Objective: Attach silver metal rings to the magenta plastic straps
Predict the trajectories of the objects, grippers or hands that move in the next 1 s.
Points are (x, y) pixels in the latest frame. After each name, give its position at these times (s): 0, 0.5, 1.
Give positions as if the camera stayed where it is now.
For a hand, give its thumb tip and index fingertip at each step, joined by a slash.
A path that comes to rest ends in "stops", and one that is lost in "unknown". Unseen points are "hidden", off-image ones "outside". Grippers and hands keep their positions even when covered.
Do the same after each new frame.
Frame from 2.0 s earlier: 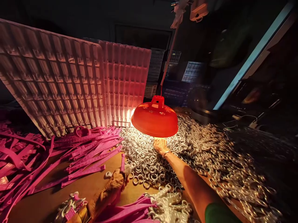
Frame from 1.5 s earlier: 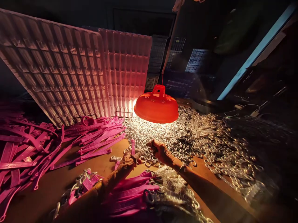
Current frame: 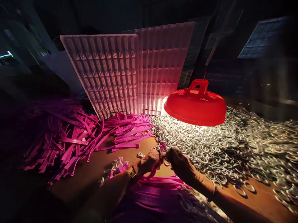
magenta plastic strap: hidden (159, 146) (166, 151)
right hand: (170, 157)/(168, 158) (177, 136)/(176, 138) (171, 145)/(173, 150)

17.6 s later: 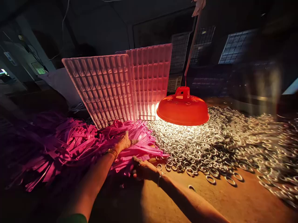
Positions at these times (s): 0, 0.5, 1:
left hand: (135, 139)/(128, 132) (151, 182)/(148, 166) (135, 169)/(131, 159)
right hand: (133, 157)/(133, 168) (157, 219)/(153, 212) (182, 193)/(172, 175)

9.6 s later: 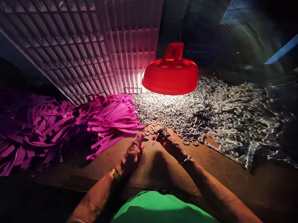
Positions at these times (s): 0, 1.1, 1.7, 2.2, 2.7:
magenta plastic strap: (141, 140) (148, 148) (150, 152) (155, 180) (157, 186)
silver metal ring: (155, 138) (153, 144) (154, 147) hidden hidden
left hand: (143, 139)/(147, 140) (152, 147)/(147, 151) (153, 149)/(151, 155) (157, 177)/(148, 185) (159, 185)/(152, 198)
right hand: (159, 131)/(157, 133) (152, 145)/(154, 147) (153, 146)/(155, 148) (158, 190)/(156, 183) (155, 192)/(157, 188)

